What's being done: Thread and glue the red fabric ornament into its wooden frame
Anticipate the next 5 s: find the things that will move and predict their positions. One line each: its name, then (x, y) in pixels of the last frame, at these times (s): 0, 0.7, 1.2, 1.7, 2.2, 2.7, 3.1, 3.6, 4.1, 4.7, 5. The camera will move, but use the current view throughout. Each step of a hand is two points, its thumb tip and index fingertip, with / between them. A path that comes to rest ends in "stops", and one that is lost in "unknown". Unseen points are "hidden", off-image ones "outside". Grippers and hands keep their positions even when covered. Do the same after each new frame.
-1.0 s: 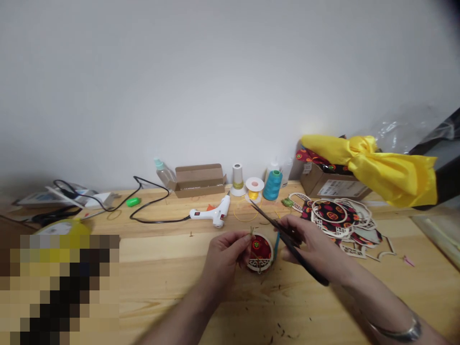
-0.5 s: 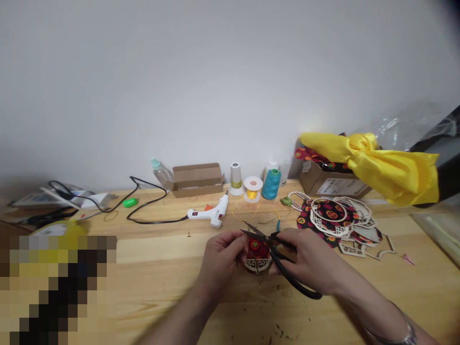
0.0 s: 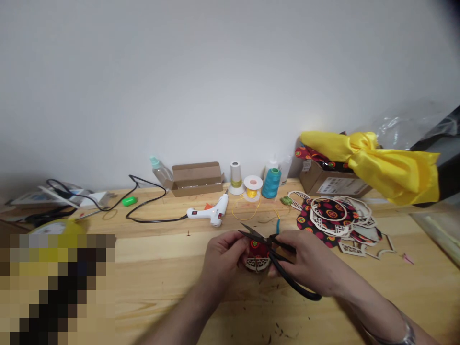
large black scissors: (277, 251) (277, 250) (307, 256) (319, 260) (337, 266) stops
thin olive-gold cord: (247, 238) (246, 238) (248, 234) (250, 240) (253, 243) stops
left hand: (251, 240)/(257, 247) (251, 239)/(256, 248) (249, 234)/(252, 241) (253, 239)/(255, 247) (256, 243)/(255, 258) (257, 245)/(264, 245) (259, 246)/(261, 251) (257, 244)/(258, 252) (255, 241)/(256, 248) (259, 243)/(263, 249) (260, 243)/(262, 247)
right hand: (271, 266)/(276, 262) (274, 263)/(277, 266) (304, 265)/(314, 265) unknown

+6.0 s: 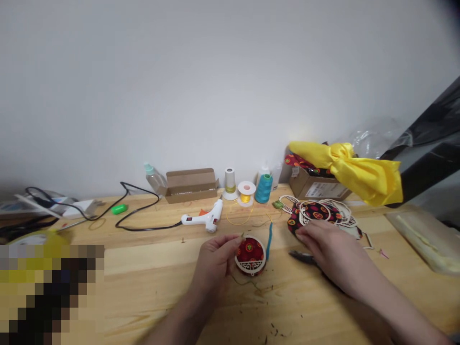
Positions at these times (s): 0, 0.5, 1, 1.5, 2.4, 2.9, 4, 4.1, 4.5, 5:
white hot glue gun: (208, 218) (208, 218) (208, 218) (208, 218) (208, 218) (208, 218) (209, 219) (210, 221) (225, 212) (268, 187)
teal thread tassel: (269, 241) (269, 242) (273, 234) (288, 236) hidden hidden (264, 240) stops
thin olive-gold cord: (236, 266) (235, 266) (234, 264) (234, 268) (239, 239) (236, 247) (236, 321) (237, 319) (240, 308) (241, 279)
left hand: (245, 237)/(244, 241) (246, 238)/(245, 240) (244, 236)/(244, 239) (242, 236)/(242, 240) (241, 235)/(237, 241) (240, 235)/(238, 241) (247, 299)/(251, 298) (246, 300)/(250, 297) (242, 280)/(244, 279) (234, 244)/(232, 245)
right hand: (302, 235)/(300, 241) (275, 218)/(276, 224) (275, 212)/(274, 219) (272, 202)/(277, 207) (254, 244)/(258, 254) (254, 243)/(261, 259) (208, 226)/(218, 227) (212, 226)/(220, 227) (230, 217)/(236, 212) (276, 193)/(281, 190)

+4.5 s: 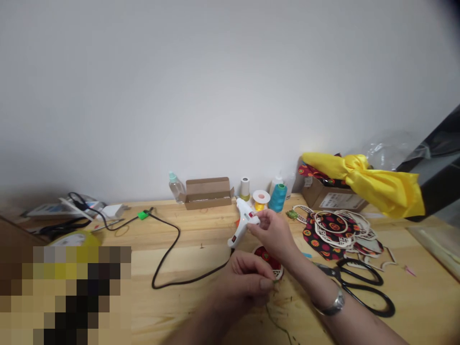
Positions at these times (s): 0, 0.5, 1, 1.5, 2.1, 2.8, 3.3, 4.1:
white hot glue gun: (244, 218) (288, 195) (286, 195) (312, 171) (302, 225) (300, 236) (297, 229) (312, 227)
thin olive-gold cord: (270, 309) (267, 282) (263, 273) (253, 269) (237, 252) (241, 259) (235, 276) (239, 287)
left hand: (270, 282)/(270, 281) (258, 248)/(256, 249) (253, 240)/(251, 241) (253, 235)/(253, 237) (241, 225)/(242, 229) (242, 229)/(242, 233) (251, 238)/(250, 243) (259, 254)/(262, 261)
right hand: (249, 223)/(255, 219) (295, 201)/(300, 199) (296, 196)/(290, 183) (314, 173)/(306, 166) (284, 239)/(280, 223) (291, 242)/(288, 242) (284, 230)/(281, 227) (302, 221)/(299, 222)

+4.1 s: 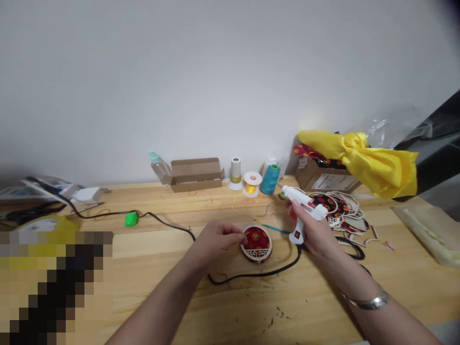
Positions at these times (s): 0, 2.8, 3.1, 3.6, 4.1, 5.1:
white hot glue gun: (302, 209) hidden (278, 214) (277, 217) (276, 217) (285, 212)
round red fabric ornament in wooden frame: (256, 243) (247, 225) stops
thin olive-gold cord: (224, 268) (221, 260) (219, 261) (219, 263) (225, 257) (230, 251)
left hand: (246, 236)/(249, 242) (240, 224)/(244, 226) (240, 225)/(243, 228) (240, 225)/(242, 228) (243, 222)/(248, 221) (240, 214)/(242, 216)

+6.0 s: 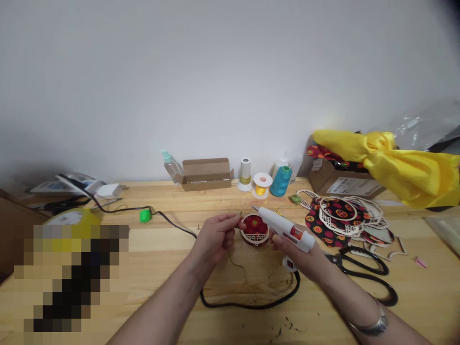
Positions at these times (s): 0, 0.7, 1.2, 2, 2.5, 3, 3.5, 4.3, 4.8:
white hot glue gun: (287, 232) (290, 226) (283, 234) (276, 249) stops
teal thread tassel: hidden hidden hidden (292, 225) (310, 229) (332, 233) stops
thin olive-gold cord: (233, 259) (233, 255) (230, 245) (233, 247) (234, 250) (235, 251) (251, 232) (258, 231) (259, 233)
left hand: (244, 218)/(242, 221) (236, 213)/(234, 215) (227, 207)/(226, 207) (229, 208)/(228, 208) (231, 208)/(230, 210) (232, 208)/(230, 209) (250, 222)/(251, 227) (258, 228)/(261, 232) (260, 230)/(260, 240)
right hand: (273, 238)/(270, 235) (274, 227)/(282, 237) (278, 246)/(290, 235) (293, 234)/(294, 233) (326, 219)/(322, 221) (248, 269)/(258, 274) (261, 235)/(258, 243) (266, 226)/(263, 233) (264, 228)/(266, 232)

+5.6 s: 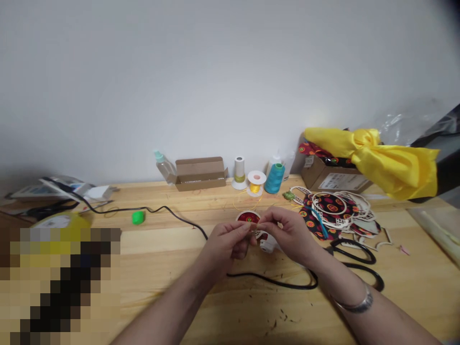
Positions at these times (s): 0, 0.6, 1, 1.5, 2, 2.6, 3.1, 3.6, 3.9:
large black scissors: (343, 257) (343, 257) (343, 257) (343, 257) (343, 257) (343, 257) (347, 266) (436, 305) hidden
thin olive-gold cord: (254, 228) (257, 231) (255, 230) (257, 233) (256, 231) (246, 219) (246, 219) (253, 225) (254, 226)
left hand: (252, 224)/(258, 236) (258, 233)/(260, 229) (253, 234)/(262, 230) (258, 232)/(261, 237) (254, 228)/(255, 233) (245, 219)/(246, 223) (245, 219)/(246, 226) (251, 224)/(252, 228) (253, 227)/(254, 232)
right hand: (260, 223)/(262, 231) (260, 225)/(262, 232) (259, 226)/(262, 233) (262, 226)/(264, 235) (276, 212)/(276, 226) (356, 265)/(345, 256) (361, 265)/(340, 250) (374, 276)/(363, 259) (310, 290)/(299, 277)

